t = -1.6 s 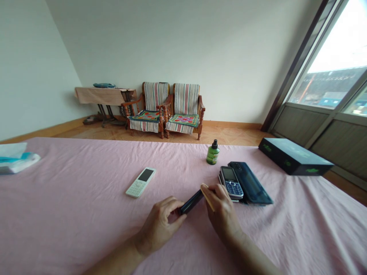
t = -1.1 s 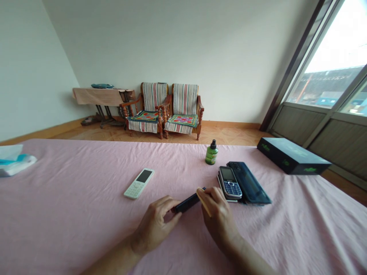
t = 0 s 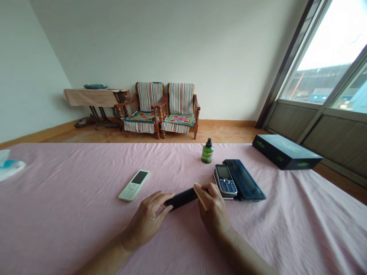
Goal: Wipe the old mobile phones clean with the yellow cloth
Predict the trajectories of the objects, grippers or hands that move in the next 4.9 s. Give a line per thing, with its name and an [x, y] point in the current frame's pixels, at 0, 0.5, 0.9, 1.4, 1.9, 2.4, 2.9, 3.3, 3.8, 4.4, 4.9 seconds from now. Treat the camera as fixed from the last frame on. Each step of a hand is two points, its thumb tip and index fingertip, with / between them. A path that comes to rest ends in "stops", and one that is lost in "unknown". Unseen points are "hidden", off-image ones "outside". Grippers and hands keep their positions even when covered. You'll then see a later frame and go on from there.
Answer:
yellow cloth: [200, 197] [204, 194] [204, 195] [202, 193] [169, 211] [202, 190] [204, 189] [202, 194] [201, 192] [200, 190] [181, 204]
left hand: [170, 205]/[177, 198] [171, 204]/[179, 195] [171, 205]/[178, 194] [171, 205]/[178, 194] [171, 206]/[169, 180] [170, 207]/[178, 196] [170, 200]/[173, 190] [171, 200]/[174, 190] [172, 206]/[180, 196] [173, 209]/[182, 201] [173, 209]/[182, 199]
right hand: [200, 195]/[191, 188] [202, 191]/[196, 193] [202, 192]/[197, 199] [202, 190]/[194, 187] [170, 215]/[160, 206] [201, 189]/[196, 193] [199, 186]/[198, 197] [198, 185]/[193, 184] [201, 187]/[195, 184] [200, 187]/[194, 194] [184, 202]/[176, 204]

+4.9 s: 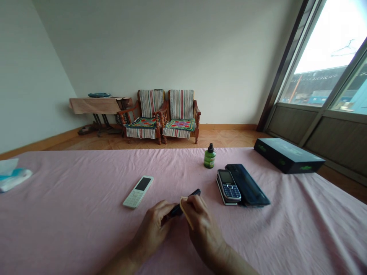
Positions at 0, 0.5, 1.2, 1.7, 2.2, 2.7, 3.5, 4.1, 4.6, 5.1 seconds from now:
black keypad phone: [182, 206] [183, 207] [183, 206] [182, 205] [180, 204] [179, 205] [180, 203] [175, 209] [176, 206] [178, 205]
yellow cloth: [186, 210] [193, 207] [195, 204] [197, 203] [184, 223] [191, 213] [199, 198] [192, 213] [176, 217] [177, 219]
left hand: [178, 216]/[186, 205] [179, 217]/[187, 206] [179, 216]/[186, 208] [176, 213]/[183, 209] [174, 213]/[181, 203] [175, 212]/[180, 203] [172, 211]/[177, 202] [174, 212]/[178, 204] [176, 213]/[180, 209] [178, 215]/[181, 212]
right hand: [188, 208]/[180, 210] [194, 204]/[186, 206] [195, 201]/[186, 200] [198, 201]/[188, 196] [187, 219]/[176, 204] [191, 209]/[181, 198] [198, 199]/[190, 195] [192, 210]/[182, 198] [182, 231]/[171, 209] [183, 228]/[171, 209]

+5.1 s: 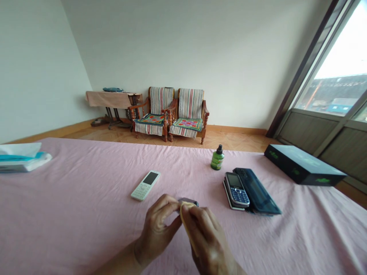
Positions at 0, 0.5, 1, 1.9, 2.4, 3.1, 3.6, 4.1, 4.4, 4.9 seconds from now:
black keypad phone: [185, 202] [186, 202] [185, 205] [186, 218] [186, 216] [191, 226] stops
yellow cloth: [185, 215] [185, 221] [207, 207] [210, 206] [203, 214] [195, 213] [195, 211] [197, 213] stops
left hand: [185, 212]/[188, 209] [185, 213]/[189, 209] [179, 209]/[185, 202] [172, 240]/[189, 225] [185, 250]/[185, 194] [187, 256]/[186, 190] [189, 257]/[188, 191] [190, 260]/[186, 192] stops
right hand: [191, 225]/[180, 205] [190, 225]/[180, 207] [207, 205]/[197, 195] [209, 202]/[200, 195] [204, 210]/[192, 202] [196, 211]/[191, 220] [196, 209]/[192, 220] [197, 210]/[190, 215] stops

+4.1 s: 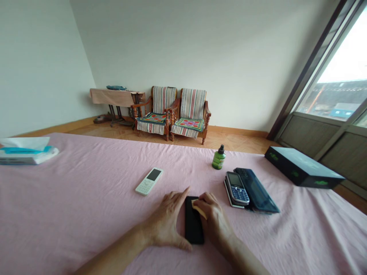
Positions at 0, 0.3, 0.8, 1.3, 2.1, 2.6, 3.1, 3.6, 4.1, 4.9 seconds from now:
yellow cloth: [198, 209] [198, 208] [200, 208] [198, 207] [197, 204] [193, 207] [193, 207] [191, 206] [195, 240] [198, 201]
right hand: [198, 206]/[192, 211] [198, 205]/[192, 210] [199, 205]/[192, 208] [198, 205]/[191, 208] [197, 201]/[192, 205] [194, 208]/[188, 214] [193, 205]/[188, 213] [191, 204]/[187, 210] [193, 238]/[191, 249] [199, 199]/[193, 204]

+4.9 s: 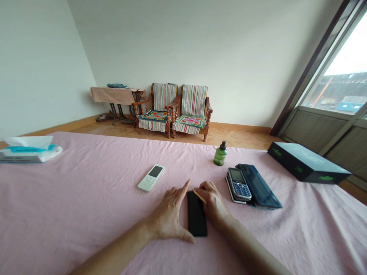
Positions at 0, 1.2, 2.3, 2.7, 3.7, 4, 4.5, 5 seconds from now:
yellow cloth: [200, 197] [198, 206] [209, 227] [198, 200] [204, 205] [209, 233] [205, 216] [201, 211]
left hand: [195, 243]/[189, 181] [194, 245]/[187, 180] [203, 244]/[199, 238] [204, 248]/[194, 238] [205, 246]/[193, 235] [206, 245]/[196, 233] [204, 241]/[194, 235] [202, 240]/[194, 234]
right hand: [200, 195]/[194, 200] [199, 202]/[191, 205] [209, 223]/[197, 225] [199, 197]/[194, 204] [207, 204]/[200, 209] [217, 233]/[201, 221] [207, 216]/[201, 222] [203, 210]/[197, 215]

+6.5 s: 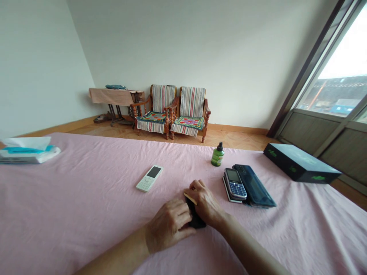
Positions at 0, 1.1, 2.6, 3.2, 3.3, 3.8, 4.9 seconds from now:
black keypad phone: [195, 212] [197, 206] [197, 209] [198, 207] [197, 207] [194, 205] [189, 190]
yellow cloth: [190, 198] [199, 233] [196, 191] [214, 229] [213, 216] [210, 210] [214, 216]
left hand: [198, 230]/[191, 227] [191, 227]/[196, 194] [195, 236]/[194, 197] [194, 232]/[194, 199] [195, 230]/[196, 202] [196, 227]/[200, 203] [186, 193]/[186, 190]
right hand: [192, 197]/[187, 202] [196, 227]/[190, 236] [196, 190]/[188, 193] [208, 228]/[201, 233] [203, 217]/[199, 223] [205, 204]/[201, 205] [204, 211]/[204, 220]

